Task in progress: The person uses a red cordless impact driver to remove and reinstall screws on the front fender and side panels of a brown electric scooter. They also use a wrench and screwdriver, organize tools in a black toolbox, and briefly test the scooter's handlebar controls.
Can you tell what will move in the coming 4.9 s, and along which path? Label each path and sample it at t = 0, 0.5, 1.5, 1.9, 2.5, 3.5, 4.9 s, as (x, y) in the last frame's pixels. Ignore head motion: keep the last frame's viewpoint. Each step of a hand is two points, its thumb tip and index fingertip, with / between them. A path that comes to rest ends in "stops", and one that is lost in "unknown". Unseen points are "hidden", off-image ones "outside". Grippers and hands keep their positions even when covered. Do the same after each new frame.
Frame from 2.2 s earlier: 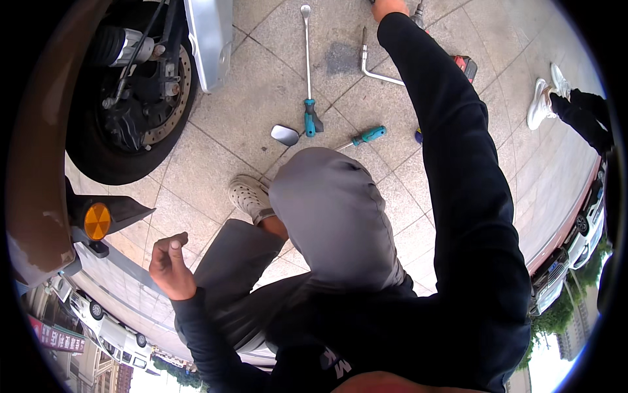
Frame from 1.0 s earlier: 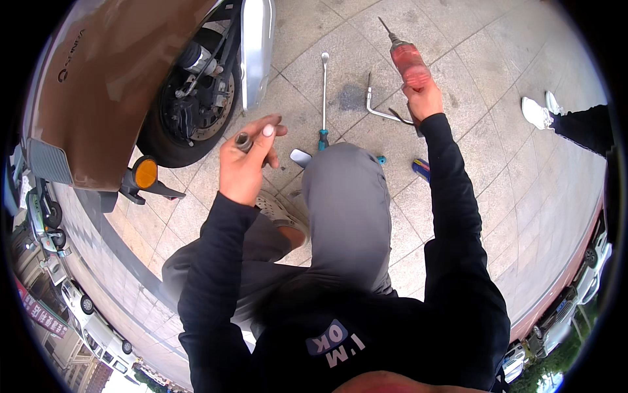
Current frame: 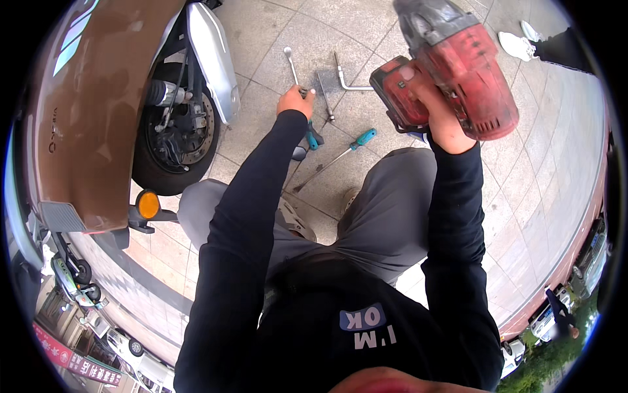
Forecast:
red cordless impact driver: (459, 69) (275, 97) (283, 181) (254, 116) (235, 128) (238, 121) (235, 118)
metal socket: (303, 92) (235, 120) (213, 119) (205, 119) (194, 127) (192, 120) (189, 120)
left hand: (313, 92)/(301, 95) (249, 122)/(240, 115) (274, 216)/(263, 215) (230, 162)/(207, 153) (268, 190)/(243, 178) (266, 184)/(245, 169) (271, 173)/(250, 160)
right hand: (405, 80)/(411, 63) (292, 133)/(289, 123) (293, 180)/(280, 169) (247, 149)/(247, 143) (227, 158)/(227, 151) (228, 151)/(231, 147) (232, 147)/(231, 139)

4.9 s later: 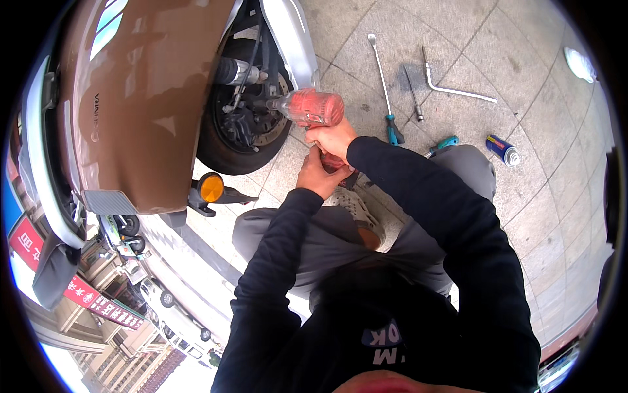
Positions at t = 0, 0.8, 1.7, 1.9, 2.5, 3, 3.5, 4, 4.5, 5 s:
red cordless impact driver: (314, 108) (312, 114) (392, 51) (403, 47) (366, 50) (400, 33) (348, 116) (455, 81) (492, 87) (478, 71)
metal socket: (261, 103) (261, 106) (351, 11) (359, 16) (329, 30) (317, 59) (304, 92) (358, 86) (403, 103) (419, 117)
silver scooter side cover: (293, 37) (293, 37) (297, 45) (292, 44) (275, 55) (274, 56) (286, 61) stops
left hand: (346, 168)/(325, 151) (343, 174)/(316, 161) (313, 104)/(299, 104) (316, 100)/(308, 102) (279, 112)/(270, 121) (279, 111)/(271, 119) (288, 85)/(318, 79) (368, 80)/(377, 92) (408, 133)/(399, 121) (410, 132)/(408, 131)
right hand: (307, 137)/(307, 128) (303, 143)/(307, 141) (391, 66)/(397, 52) (402, 65)/(408, 53) (371, 73)/(378, 65) (392, 60)/(398, 48) (369, 119)/(365, 101) (441, 106)/(442, 87) (469, 73)/(471, 53) (453, 65)/(452, 54)

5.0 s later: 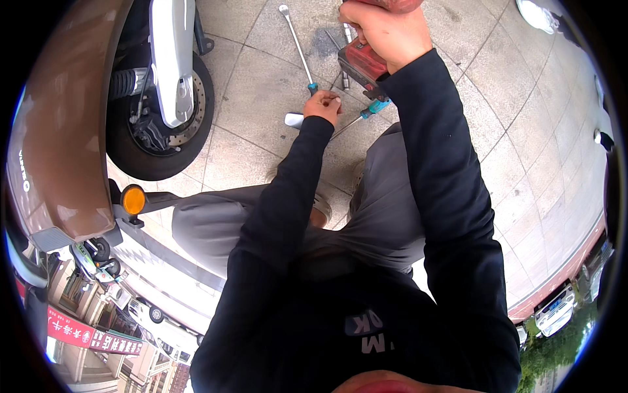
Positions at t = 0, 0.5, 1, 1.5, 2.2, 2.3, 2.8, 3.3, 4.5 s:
red cordless impact driver: (383, 10) outside outside outside outside outside (317, 41) (273, 111) (332, 61)
long screwdriver bit with adapter: (335, 42) (335, 42) (335, 42) (323, 82) (319, 78) (240, 79) (185, 91) (163, 128) (148, 109)
left hand: (337, 98)/(336, 98) (334, 45)/(337, 48) (369, 74)/(359, 67) (368, 80)/(356, 81) (348, 73)/(339, 71) (322, 64)/(313, 66) (168, 93)/(186, 82) (157, 106)/(182, 109) (128, 120)/(133, 105)
right hand: (348, 9)/outside (354, 15)/(357, 15) (379, 33)/(380, 26) (362, 37)/(363, 19) (350, 32)/(351, 22) (342, 32)/(341, 26) (307, 95)/(299, 76) (279, 132)/(261, 108) (311, 115)/(299, 94)

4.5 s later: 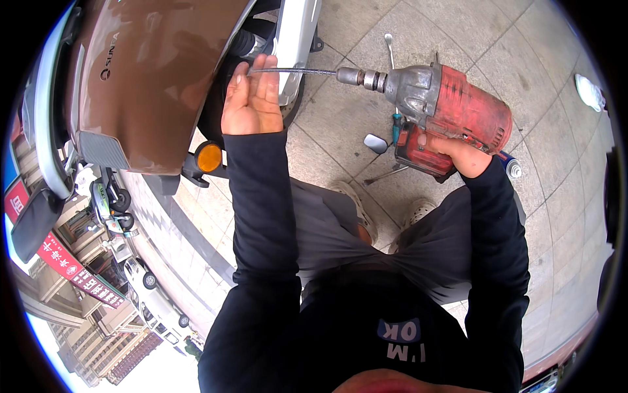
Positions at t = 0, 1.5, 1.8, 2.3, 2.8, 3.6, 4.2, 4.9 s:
red cordless impact driver: (451, 103) (400, 130) (397, 121) (395, 113) (408, 105) (432, 95) (430, 97) (435, 107)
long screwdriver bit with adapter: (309, 72) (337, 94) (334, 89) (363, 85) (238, 97) (251, 120) (251, 121) (248, 125)
silver scooter side cover: (297, 44) (284, 39) (284, 39) (288, 44) (294, 47) (322, 45) (324, 45) (329, 53)
left hand: (237, 78)/(245, 67) (276, 82)/(291, 74) (278, 80)/(290, 71) (278, 89)/(291, 85) (295, 95)/(267, 87) (328, 90)/(307, 88) (329, 84)/(306, 84) (326, 84)/(308, 84)
right hand: (424, 140)/(418, 120) (383, 157)/(383, 151) (381, 149)/(382, 143) (378, 143)/(377, 137) (389, 135)/(381, 128) (421, 121)/(414, 115) (417, 124)/(413, 115) (416, 135)/(414, 123)

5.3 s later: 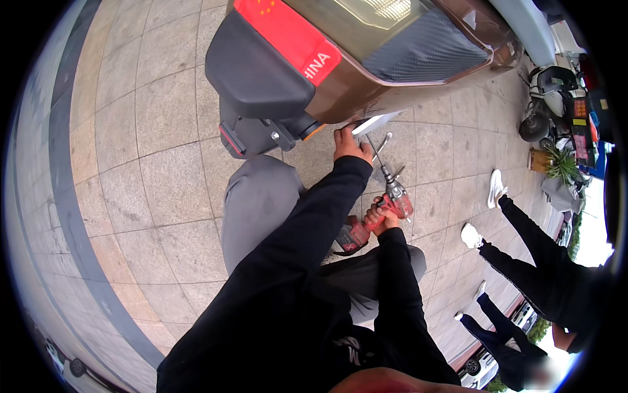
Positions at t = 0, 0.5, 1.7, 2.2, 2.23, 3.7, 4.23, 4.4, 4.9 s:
red cordless impact driver: (398, 198) (401, 200) (400, 200) (390, 196) (389, 195) (377, 178) (384, 184) (390, 187) (389, 189)
long screwdriver bit with adapter: (377, 155) (378, 155) (373, 153) (363, 145) (363, 145) (374, 150) (370, 146) (378, 147) (381, 158)
silver scooter side cover: (374, 122) (368, 126) (371, 119) (392, 111) (392, 112) (400, 115) (389, 97) stops
left hand: (360, 143)/(352, 127) (361, 145)/(353, 124) (356, 130)/(331, 130) (347, 120)/(321, 124) (346, 119)/(322, 122) (345, 216)/(332, 200) (333, 112)/(331, 93) (339, 113)/(333, 96) (336, 109)/(333, 88)
right hand: (379, 210)/(376, 201) (381, 211)/(380, 202) (378, 209)/(377, 200) (368, 205)/(365, 195) (367, 205)/(365, 196) (367, 193)/(362, 182) (369, 196)/(364, 186) (374, 198)/(369, 187) (374, 196)/(369, 197)

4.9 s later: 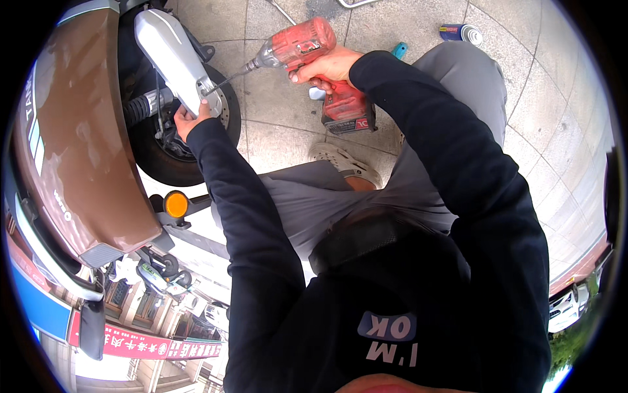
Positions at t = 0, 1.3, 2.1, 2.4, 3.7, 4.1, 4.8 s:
red cordless impact driver: (298, 44) (300, 46) (320, 32) (321, 26) (318, 7) (317, 12) (315, 12)
long screwdriver bit with adapter: (230, 80) (231, 77) (236, 71) (241, 70) (262, 30) (267, 21) (266, 22)
silver scooter side cover: (175, 61) (176, 57) (191, 72) (191, 72) (213, 76) hidden hidden
left hand: (205, 99)/(186, 103) (210, 92)/(189, 102) (347, 103)/(341, 96) (332, 88)/(319, 91) (216, 79)/(218, 74) (205, 81)/(204, 76) (203, 86)/(201, 88)
right hand: (294, 80)/(301, 80) (296, 80)/(300, 80) (305, 60)/(313, 68) (305, 56)/(301, 63) (337, 37)/(316, 29) (339, 34)/(329, 37) (325, 24)/(317, 35)

